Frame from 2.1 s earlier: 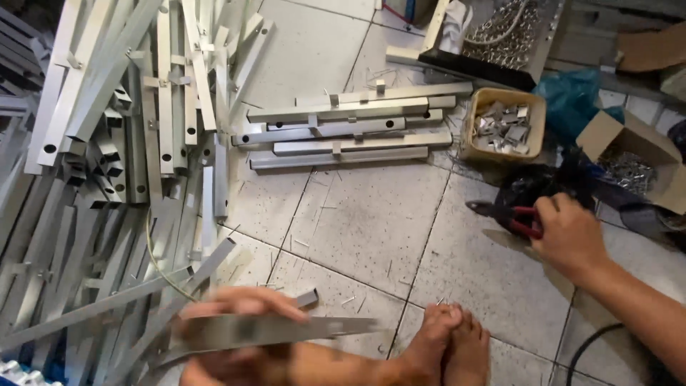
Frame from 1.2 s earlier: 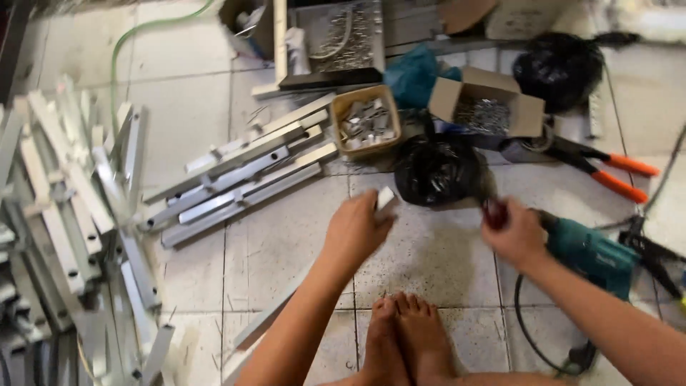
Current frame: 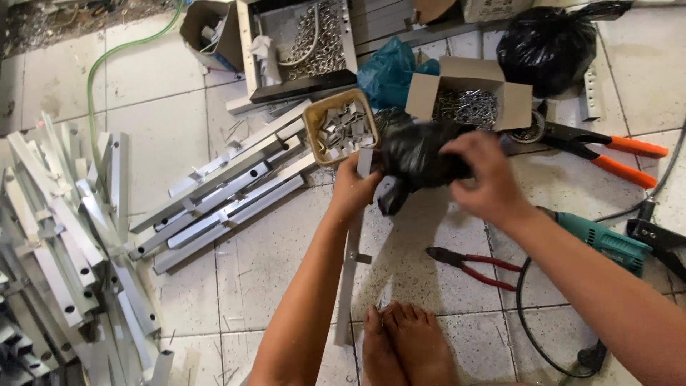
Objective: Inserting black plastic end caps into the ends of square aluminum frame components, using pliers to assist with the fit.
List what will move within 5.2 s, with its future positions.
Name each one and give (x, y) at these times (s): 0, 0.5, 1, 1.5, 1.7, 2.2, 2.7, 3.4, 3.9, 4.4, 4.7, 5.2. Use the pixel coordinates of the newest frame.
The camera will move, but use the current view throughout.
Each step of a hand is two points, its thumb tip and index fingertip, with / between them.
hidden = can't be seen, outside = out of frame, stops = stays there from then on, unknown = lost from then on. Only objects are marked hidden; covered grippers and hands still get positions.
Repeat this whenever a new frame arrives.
square aluminum tube with bracket: (353, 249) (362, 265) (280, 332) outside outside outside outside (243, 385) (245, 383) outside outside outside
black plastic bag: (420, 158) (411, 171) (425, 161) (418, 175) (413, 188) (400, 162) (404, 154) (407, 142) (427, 186) (426, 166) (439, 164) (424, 176)
left hand: (383, 170)/(381, 171) (398, 184)/(387, 173) (301, 297)/(288, 263) (261, 354)/(248, 328) (262, 363)/(248, 335) (262, 366)/(248, 338) (260, 354)/(246, 328) (253, 352)/(240, 326) (247, 352)/(237, 327) (261, 362)/(243, 337) stops
right hand: (459, 179)/(445, 150) (418, 180)/(422, 175) (446, 150)/(445, 144) (445, 153)/(444, 148) (452, 178)/(455, 164) (441, 175)/(434, 155) (440, 135)/(432, 129) (435, 119)/(431, 118) (447, 141)/(443, 132) (457, 184)/(457, 163) (464, 158)/(463, 133) (435, 174)/(446, 146)

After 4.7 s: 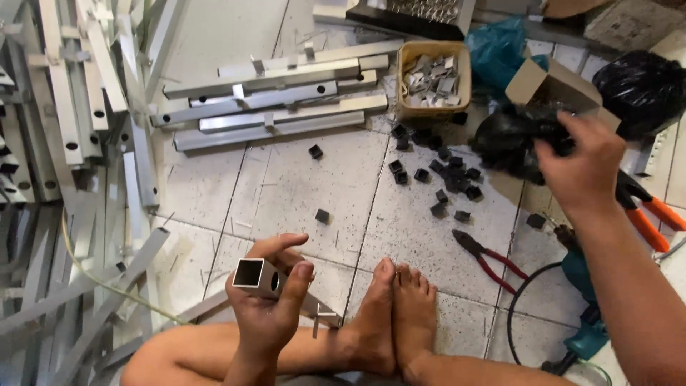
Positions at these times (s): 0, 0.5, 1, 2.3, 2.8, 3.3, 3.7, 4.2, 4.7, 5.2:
square aluminum tube with bracket: (292, 295) (291, 293) (283, 301) (279, 315) (275, 306) (287, 300) (282, 300) (284, 294) (281, 300) (289, 304)
black plastic bag: (514, 142) (489, 151) (512, 144) (506, 126) (518, 124) (528, 120) (549, 132) (508, 158) (537, 151) (615, 167)
left hand: (308, 267)/(301, 239) (313, 267)/(305, 239) (302, 273)/(295, 244) (305, 286)/(296, 258) (298, 281)/(288, 254) (311, 276)/(303, 248) (301, 274)/(290, 246) (302, 269)/(293, 242) (300, 272)/(291, 243) (301, 278)/(293, 251)
right hand: (536, 145)/(548, 119) (498, 152)/(518, 128) (551, 124)/(538, 113) (540, 152)/(550, 145) (572, 121)/(579, 113) (586, 89)/(578, 65) (581, 92)/(582, 88) (498, 166)/(513, 145) (589, 135)/(588, 124) (658, 140)/(655, 122)

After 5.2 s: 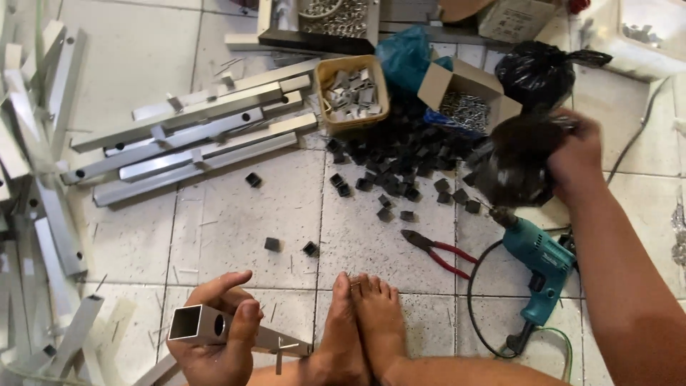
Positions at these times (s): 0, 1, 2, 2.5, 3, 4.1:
square aluminum tube with bracket: (244, 333) (289, 266) outside (223, 382) (269, 340) (420, 225)
black plastic bag: (520, 159) hidden hidden hidden hidden outside
pile of black plastic end caps: (402, 155) (402, 155) (425, 135) (431, 158) (440, 158) (445, 164)
left hand: (254, 305)/(243, 279) (301, 238)/(292, 215) outside outside (266, 324)/(271, 329) (454, 246)/(427, 228)
right hand: (548, 132)/(543, 118) (467, 177)/(470, 167) (362, 174)/(354, 150) (301, 200)/(290, 163) (372, 164)/(362, 142) (457, 272)/(456, 246)

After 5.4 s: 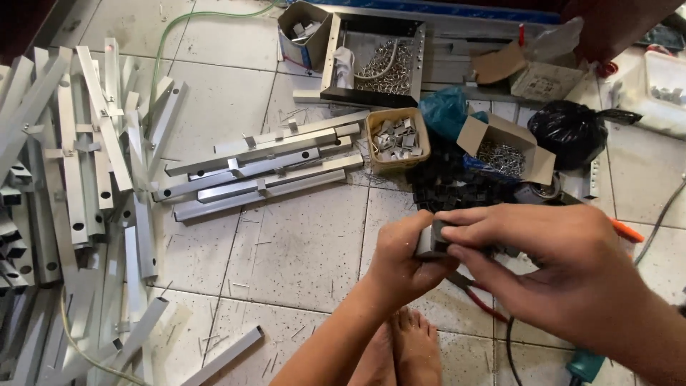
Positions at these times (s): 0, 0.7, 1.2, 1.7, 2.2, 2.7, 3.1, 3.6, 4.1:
red-handled pliers: (475, 293) (475, 293) (460, 293) (410, 201) (415, 185) (400, 221) (410, 252) (411, 282) (411, 282)
square aluminum tube with bracket: (431, 242) (383, 212) (354, 206) (349, 215) (347, 240) (360, 241) (250, 225) (281, 242) (315, 240)
black plastic end cap: (441, 233) (384, 196) (360, 193) (361, 208) (357, 230) (365, 236) (135, 210) (196, 241) (236, 251)
left hand: (460, 256)/(446, 240) (393, 222)/(400, 228) (363, 209)/(366, 223) (371, 217)/(370, 230) (387, 246)/(368, 246) (391, 241)/(390, 229) (220, 205)/(216, 207) (273, 236)/(232, 248) (385, 240)/(385, 219)
right hand: (472, 272)/(453, 245) (477, 254)/(467, 206) (483, 317)/(483, 307) (469, 223)/(460, 199) (459, 220)/(443, 192) (448, 229)/(447, 211) (426, 273)/(433, 258) (450, 262)/(450, 241) (440, 208)/(430, 190)

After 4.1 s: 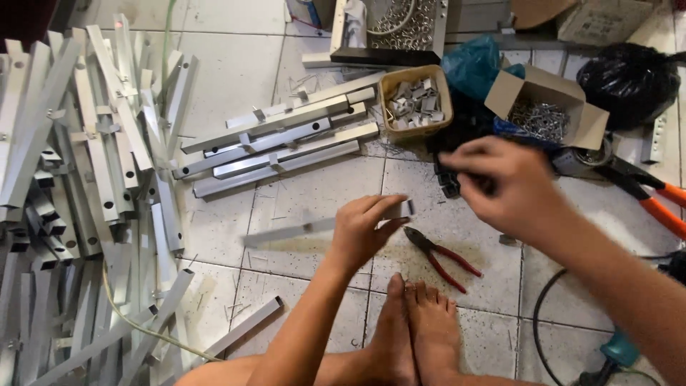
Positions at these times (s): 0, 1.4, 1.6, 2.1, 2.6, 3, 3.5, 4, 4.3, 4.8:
red-handled pliers: (436, 253) (436, 253) (436, 253) (431, 254) (546, 218) (414, 215) (366, 241) (311, 250) (278, 261) (308, 275)
square aluminum tube with bracket: (327, 224) (351, 221) (345, 220) (329, 220) (355, 232) (363, 232) (367, 234) (368, 224) (370, 234) (367, 224)
black plastic end cap: (482, 182) (368, 208) (356, 209) (334, 212) (380, 219) (376, 217) hidden hidden hidden hidden
left hand: (403, 220)/(402, 198) (385, 238)/(369, 206) (372, 236)/(355, 209) (341, 234)/(345, 236) (380, 241)/(381, 231) (387, 250)/(389, 241) (401, 245)/(381, 236) (389, 235)/(372, 237) (388, 240)/(377, 234) (404, 234)/(401, 216)
right hand: (462, 185)/(450, 165) (392, 247)/(386, 230) (391, 247)/(365, 226) (452, 286)/(452, 252) (518, 229)/(510, 191) (517, 232)/(490, 193) (498, 224)/(467, 185) (488, 209)/(476, 185) (473, 205)/(451, 179) (470, 217)/(465, 191)

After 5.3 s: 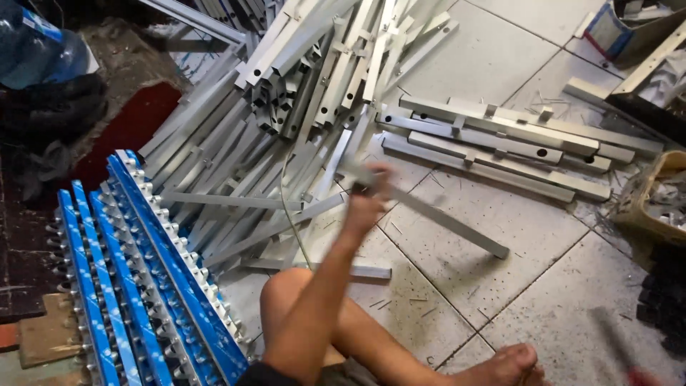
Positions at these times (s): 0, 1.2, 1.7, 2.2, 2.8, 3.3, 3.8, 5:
red-handled pliers: (620, 348) (612, 379) (612, 379) (612, 379) (612, 379) (612, 379) (612, 379) outside
square aluminum tube with bracket: (423, 209) (511, 147) stops
square aluminum tube with bracket: hidden (344, 75) (305, 13) (620, 248) (643, 347) (654, 351) (640, 341) (660, 319)
left hand: (391, 175)/(388, 180) (335, 117)/(316, 106) (294, 54)/(277, 50) (618, 280)/(624, 223) outside outside outside outside
right hand: (635, 376)/(637, 360) outside outside outside outside outside outside outside

